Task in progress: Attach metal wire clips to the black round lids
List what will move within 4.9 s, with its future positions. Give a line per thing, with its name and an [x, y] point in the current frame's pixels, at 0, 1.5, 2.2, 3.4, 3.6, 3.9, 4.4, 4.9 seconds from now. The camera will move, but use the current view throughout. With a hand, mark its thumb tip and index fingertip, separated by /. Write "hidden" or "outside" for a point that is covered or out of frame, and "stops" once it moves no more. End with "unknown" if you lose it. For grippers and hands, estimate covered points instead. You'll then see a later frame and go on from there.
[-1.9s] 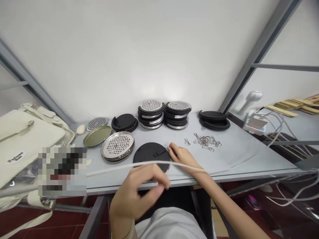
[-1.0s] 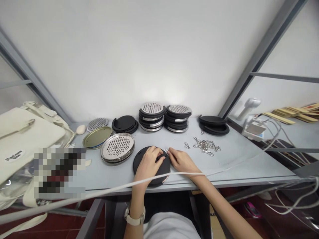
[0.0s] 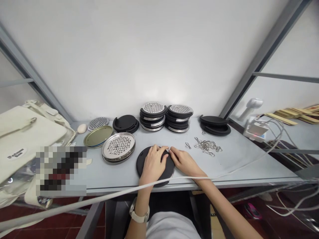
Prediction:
black round lid: [155, 166] [156, 166] [156, 166] [154, 168] [154, 168] [160, 169] [167, 162] [166, 161]
metal wire clip: [168, 150] [168, 151] [169, 151] [168, 150] [167, 151] [167, 149] [168, 143] [168, 142]
left hand: [166, 155]/[170, 149] [167, 154]/[170, 150] [167, 154]/[171, 150] [161, 165]/[171, 149] [161, 165]/[171, 151] [168, 164]/[171, 151] [172, 155]/[168, 143] [171, 155]/[170, 140]
right hand: [170, 152]/[170, 156] [171, 152]/[171, 157] [170, 152]/[170, 157] [169, 153]/[168, 156] [169, 153]/[168, 157] [169, 149]/[169, 154] [170, 142]/[171, 146] [170, 142]/[169, 145]

